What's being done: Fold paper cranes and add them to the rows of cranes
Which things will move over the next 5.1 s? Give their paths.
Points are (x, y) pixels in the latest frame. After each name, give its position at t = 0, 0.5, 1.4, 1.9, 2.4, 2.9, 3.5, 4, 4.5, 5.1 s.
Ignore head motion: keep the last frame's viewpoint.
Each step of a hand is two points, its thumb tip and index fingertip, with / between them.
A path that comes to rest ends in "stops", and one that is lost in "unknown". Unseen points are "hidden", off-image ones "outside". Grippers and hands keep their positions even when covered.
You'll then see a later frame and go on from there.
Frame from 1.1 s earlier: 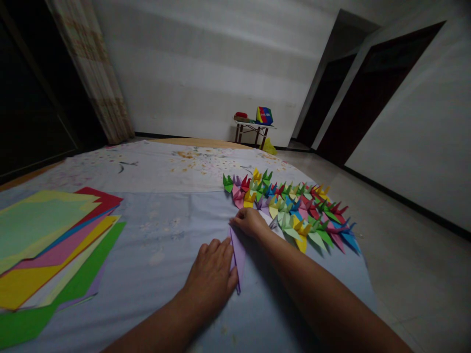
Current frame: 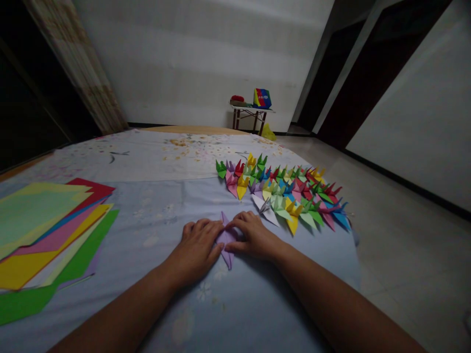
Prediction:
left hand: (221, 244)/(226, 228) (222, 241)/(232, 227) (224, 239)/(232, 227) (215, 234)/(228, 220) (206, 248)/(220, 238) (203, 256)/(220, 239) (218, 261)/(225, 242) (236, 291)/(235, 252) (235, 293)/(238, 254) (235, 288)/(237, 251)
right hand: (227, 250)/(226, 230) (232, 250)/(234, 238) (234, 273)/(228, 266) (227, 273)/(220, 256) (221, 272)/(219, 252) (228, 291)/(226, 272) (225, 244)/(216, 229) (231, 242)/(218, 225) (226, 231)/(216, 215) (233, 241)/(223, 226)

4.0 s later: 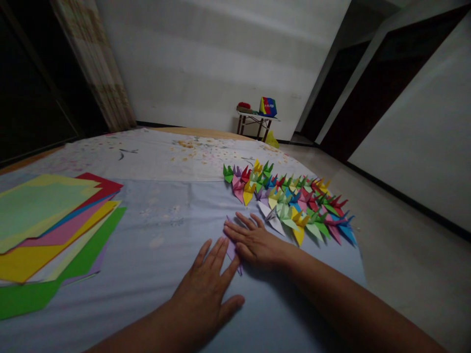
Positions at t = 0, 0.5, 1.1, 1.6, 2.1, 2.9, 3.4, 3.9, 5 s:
purple origami paper, partly folded: (232, 247) (232, 246) (232, 244) (232, 243) (232, 242) (232, 244) (233, 244) (206, 236) (220, 229)
left hand: (242, 301)/(241, 259) (242, 302)/(245, 261) (242, 297)/(243, 258) (242, 294)/(244, 258) (243, 297)/(245, 258) (243, 305)/(245, 259) (234, 271)/(238, 246) (215, 230)/(211, 215) (221, 237)/(228, 229)
right hand: (238, 248)/(225, 230) (233, 236)/(223, 219) (240, 247)/(230, 231) unknown

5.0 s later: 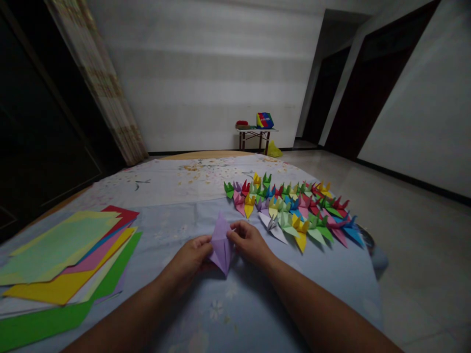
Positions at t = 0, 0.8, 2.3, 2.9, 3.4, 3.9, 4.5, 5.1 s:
left hand: (222, 249)/(228, 241) (220, 234)/(222, 230) (219, 237)/(226, 235) (216, 231)/(225, 236) (228, 247)/(231, 241) (219, 249)/(226, 228) (221, 247)/(228, 229) (223, 241)/(224, 231)
right hand: (227, 232)/(228, 233) (233, 239)/(231, 229) (235, 241)/(232, 240) (232, 248)/(232, 247) (234, 235)/(238, 240) (239, 245)/(230, 233) (237, 241)/(228, 236) (235, 243)/(231, 242)

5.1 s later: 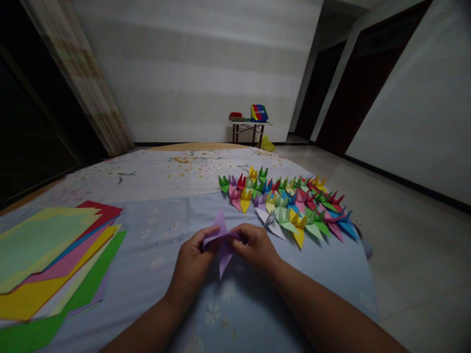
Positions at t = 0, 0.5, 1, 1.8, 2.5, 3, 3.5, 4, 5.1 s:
purple origami paper, partly folded: (222, 242) (220, 243) (219, 243) (217, 244) (219, 243) (222, 245) (224, 245) (226, 247) (214, 235)
left hand: (220, 240)/(220, 229) (219, 239)/(218, 229) (222, 236)/(220, 228) (223, 236)/(220, 225) (229, 245)/(227, 226) (231, 250)/(228, 227) (233, 253)/(231, 229) (234, 255)/(232, 230) (221, 237)/(215, 221)
right hand: (233, 241)/(228, 241) (232, 243)/(228, 244) (227, 241)/(228, 244) (224, 243)/(225, 235) (228, 234)/(232, 237) (230, 233)/(237, 239) (232, 230)/(236, 236) (233, 229)/(239, 236) (229, 241)/(226, 238)

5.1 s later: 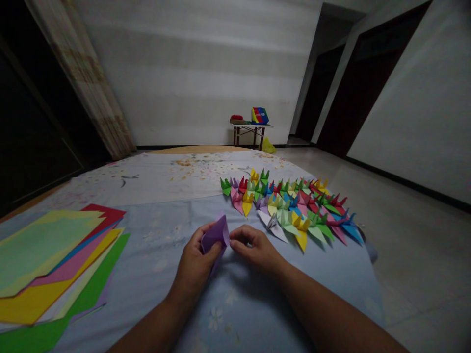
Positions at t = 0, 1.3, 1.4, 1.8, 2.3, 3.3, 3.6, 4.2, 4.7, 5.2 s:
purple origami paper, partly folded: (216, 238) (218, 244) (219, 244) (219, 241) (222, 243) (239, 252) (238, 253) (241, 256) (244, 261) (233, 253)
left hand: (224, 240)/(218, 224) (223, 238)/(220, 227) (227, 239)/(222, 227) (232, 248)/(223, 228) (234, 252)/(226, 230) (231, 240)/(236, 235) (232, 241)/(236, 234) (237, 247)/(240, 239) (244, 254)/(244, 250) (233, 244)/(234, 239)
right hand: (231, 243)/(229, 241) (229, 243)/(231, 242) (229, 241)/(232, 242) (228, 243)/(232, 243) (233, 236)/(233, 242) (236, 230)/(239, 237) (235, 231)/(239, 237) (234, 237)/(234, 237) (235, 232)/(239, 242) (235, 236)/(235, 238)

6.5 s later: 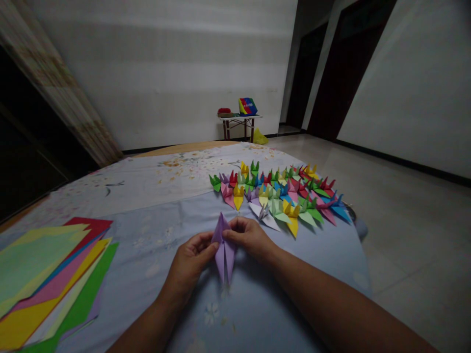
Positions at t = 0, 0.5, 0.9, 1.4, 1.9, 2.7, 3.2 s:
left hand: (221, 244)/(221, 236) (222, 253)/(217, 238) (222, 257)/(224, 250) (228, 258)/(230, 250) (229, 268)/(230, 250) stops
right hand: (222, 234)/(227, 233) (226, 244)/(228, 242) (227, 243)/(230, 229) (228, 241)/(227, 236) stops

